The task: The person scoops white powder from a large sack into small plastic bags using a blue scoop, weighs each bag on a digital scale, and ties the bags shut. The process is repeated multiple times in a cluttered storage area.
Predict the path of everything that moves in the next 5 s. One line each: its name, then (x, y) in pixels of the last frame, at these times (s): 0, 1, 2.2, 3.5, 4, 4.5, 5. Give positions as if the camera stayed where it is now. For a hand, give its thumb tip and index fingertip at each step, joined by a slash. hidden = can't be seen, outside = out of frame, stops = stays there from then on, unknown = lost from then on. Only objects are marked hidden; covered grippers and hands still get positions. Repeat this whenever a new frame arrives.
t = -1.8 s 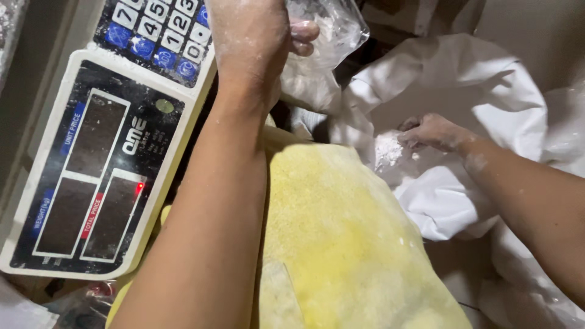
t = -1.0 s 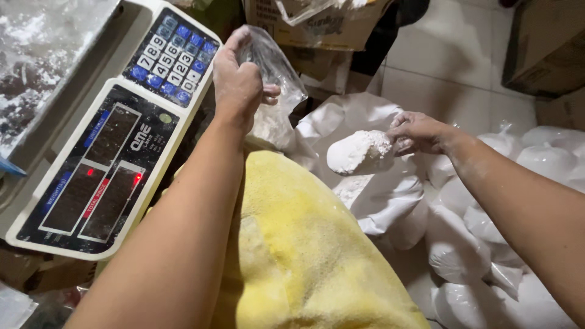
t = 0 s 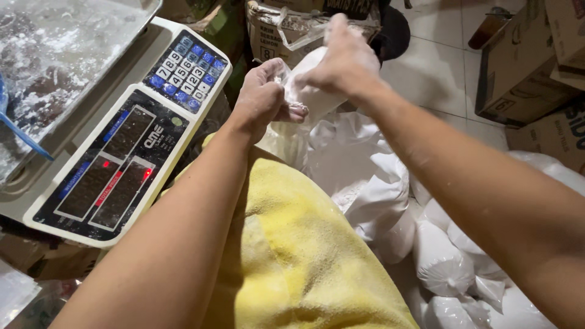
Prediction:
clear plastic bag of white powder: (282, 128) (285, 131) (287, 101) (289, 96) (289, 103) (285, 111) (286, 114)
translucent plastic scoop: (313, 84) (313, 77) (341, 157) (359, 182) (336, 207) (335, 194) (359, 175)
left hand: (279, 98)/(299, 72) (269, 94)/(280, 58) (262, 78)/(271, 50) (269, 49)/(279, 60) (272, 61)/(278, 66) (268, 71)/(277, 74) (265, 96)/(270, 55)
right hand: (301, 83)/(332, 36) (320, 70)/(362, 38) (346, 171)/(348, 139) (361, 176)/(374, 158) (328, 199)/(342, 190) (340, 187)/(340, 184) (383, 157)/(383, 153)

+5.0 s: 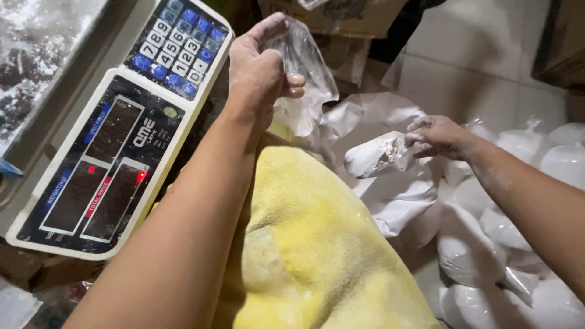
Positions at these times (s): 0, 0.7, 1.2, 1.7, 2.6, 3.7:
clear plastic bag of white powder: (300, 91) (302, 114) (305, 118) (303, 117) (304, 110) (312, 105)
translucent plastic scoop: (379, 155) (359, 57) (322, 44) (339, 32) (356, 31) hidden
left hand: (274, 70)/(282, 16) (286, 80)/(291, 26) (295, 75)/(303, 19) (292, 73)/(301, 17) (284, 70)/(289, 17) (289, 75)/(303, 26)
right hand: (408, 137)/(408, 131) (412, 18)/(414, 29) (317, 72)/outside (333, 41)/outside (372, 38)/outside (340, 96)/(333, 102)

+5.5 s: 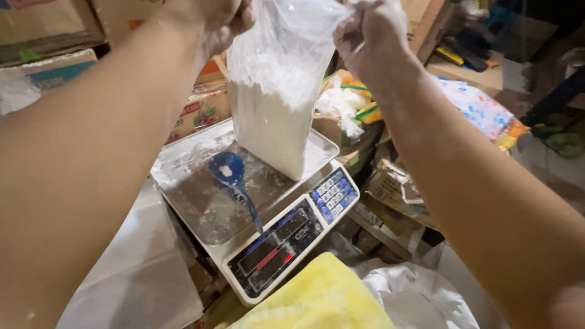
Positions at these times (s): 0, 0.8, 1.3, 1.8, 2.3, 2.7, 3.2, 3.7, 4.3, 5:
clear plastic bag of white powder: (274, 101) (265, 110) (269, 143) (269, 143) (269, 143) (269, 143) (268, 90) (273, 100) (273, 97) (265, 118)
blue plastic spoon: (233, 178) (233, 178) (222, 186) (268, 191) (339, 206) (363, 54) outside (273, 68) (293, 31) (344, 71)
left hand: outside (199, 53)/(196, 40) (180, 143)/(176, 138) (199, 181)/(200, 179) (280, 178)/(277, 171) (271, 107)/(263, 99) (255, 82)/(211, 68) (259, 108)/(217, 74) (253, 114)/(229, 74) (288, 136)/(317, 131)
right hand: (355, 5)/(369, 4) (251, 176)/(265, 171) (244, 212)/(247, 213) (304, 211)/(303, 216) (373, 232)/(366, 235) (401, 78)/(387, 85) outside (295, 49)/(301, 62) (343, 30)/(331, 49) (411, 76)/(395, 95)

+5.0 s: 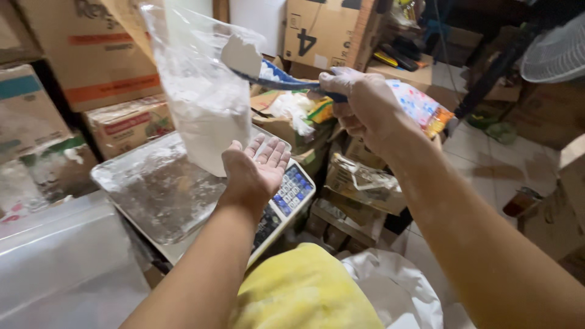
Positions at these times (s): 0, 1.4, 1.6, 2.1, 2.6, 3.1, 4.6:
blue plastic spoon: (267, 77) (416, 306) (420, 305) (423, 306) (417, 298) (338, 213) (12, 268)
left hand: (236, 143)/(265, 135) (333, 227)/(347, 230) (343, 228)/(357, 231) (359, 230)/(364, 234) (351, 226)/(357, 228) (273, 200)/(280, 198) (69, 248)/(72, 246)
right hand: (326, 77)/(317, 94) outside/(436, 324) outside/(432, 326) outside (435, 319)/(435, 319) (383, 236)/(376, 245) (153, 205)/(142, 188)

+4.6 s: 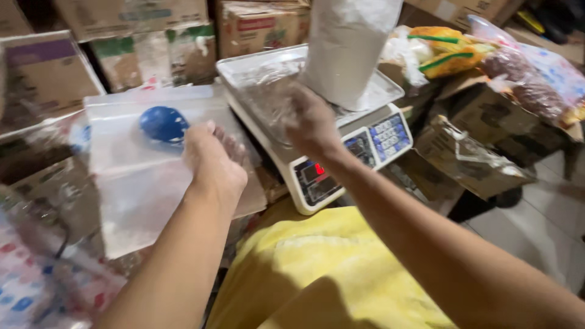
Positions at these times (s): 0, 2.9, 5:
clear plastic bag of white powder: (347, 50) (294, 47) (292, 72)
left hand: (208, 125)/(211, 124) outside outside
right hand: (285, 108)/(278, 87) outside (295, 23)/(294, 10)

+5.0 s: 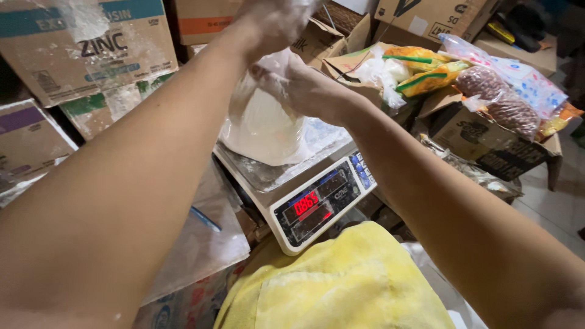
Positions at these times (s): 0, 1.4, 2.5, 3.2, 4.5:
left hand: (315, 10)/(319, 2) outside/(277, 26) (297, 65)/(291, 60) (273, 8)/(276, 17) (272, 36)/(280, 63)
right hand: (259, 78)/(258, 63) (305, 57)/(306, 28) (269, 23)/(265, 42) (273, 76)/(279, 46) (331, 11)/outside

